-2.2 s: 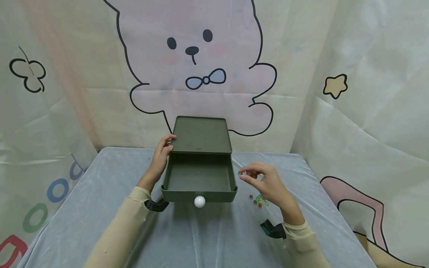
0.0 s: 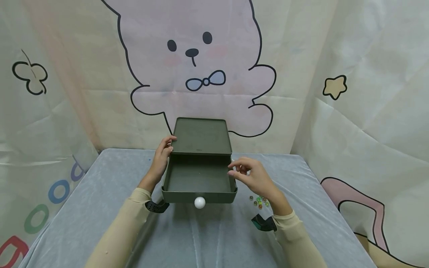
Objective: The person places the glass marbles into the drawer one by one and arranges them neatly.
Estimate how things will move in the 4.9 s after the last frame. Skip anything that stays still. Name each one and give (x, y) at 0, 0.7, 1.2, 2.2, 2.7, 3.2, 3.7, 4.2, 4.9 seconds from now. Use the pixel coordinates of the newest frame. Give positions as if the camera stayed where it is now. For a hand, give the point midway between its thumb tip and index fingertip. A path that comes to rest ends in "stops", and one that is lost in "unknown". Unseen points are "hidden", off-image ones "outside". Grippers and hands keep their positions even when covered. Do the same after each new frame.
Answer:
right hand: (232, 172) (244, 172) (253, 173) (261, 178) (264, 187) (265, 194) stops

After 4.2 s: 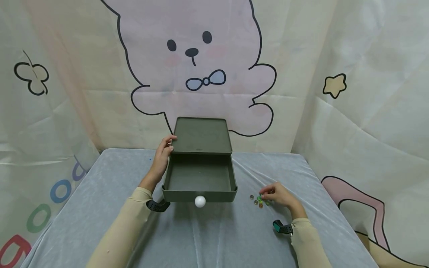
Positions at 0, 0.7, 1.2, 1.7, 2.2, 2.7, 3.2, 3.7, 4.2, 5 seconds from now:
dark teal glass marble: (261, 196) (261, 195) (261, 193) (261, 189) (258, 185) (255, 183) (253, 183) (250, 178) (245, 172) (231, 171)
right hand: (264, 197) (264, 196) (264, 194) (264, 189) (262, 186) (258, 185) (256, 184) (254, 179) (249, 173) (234, 173)

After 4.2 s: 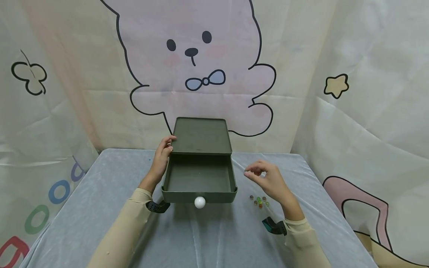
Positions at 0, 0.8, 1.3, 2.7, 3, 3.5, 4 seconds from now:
dark teal glass marble: (245, 173) (231, 171) (227, 173) (223, 171) (222, 182) hidden hidden
right hand: (249, 174) (234, 174) (230, 175) (226, 173) (227, 172) (233, 170) (242, 173)

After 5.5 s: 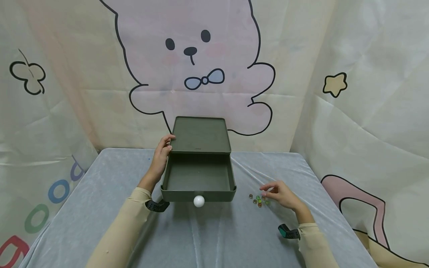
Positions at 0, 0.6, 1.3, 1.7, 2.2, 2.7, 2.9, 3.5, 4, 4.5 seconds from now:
reddish-brown glass marble: (263, 198) (263, 198) (263, 198) (263, 198) (264, 194) (262, 189) (262, 187) (260, 182) (258, 178) (254, 175)
right hand: (266, 193) (266, 197) (266, 199) (265, 199) (267, 195) (267, 190) (266, 188) (264, 183) (262, 181) (258, 177)

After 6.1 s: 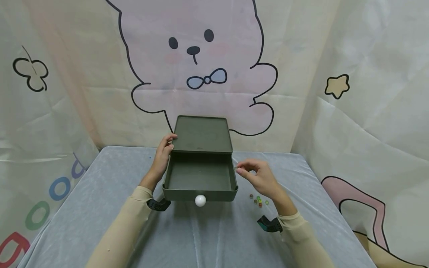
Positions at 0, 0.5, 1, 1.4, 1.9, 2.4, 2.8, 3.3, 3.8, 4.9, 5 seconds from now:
reddish-brown glass marble: (236, 170) (226, 171) (223, 171) (221, 183) hidden hidden hidden hidden hidden hidden hidden
right hand: (240, 171) (230, 173) (227, 174) (227, 172) (231, 171) (238, 169) (245, 169) (251, 173) (258, 178) (267, 196) (267, 197)

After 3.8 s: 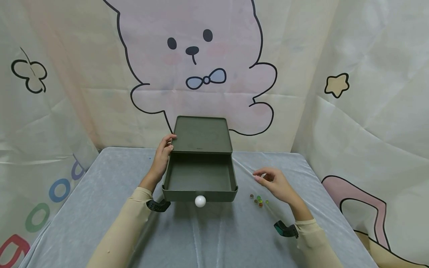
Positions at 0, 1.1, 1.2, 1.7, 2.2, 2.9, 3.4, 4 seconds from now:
light green glass marble: (267, 203) (267, 203) (267, 203) (267, 203) (267, 203) (267, 201) (266, 198) (263, 194)
right hand: (258, 178) (267, 196) (268, 197) (269, 202) (270, 203) (270, 204) (269, 199) (267, 196)

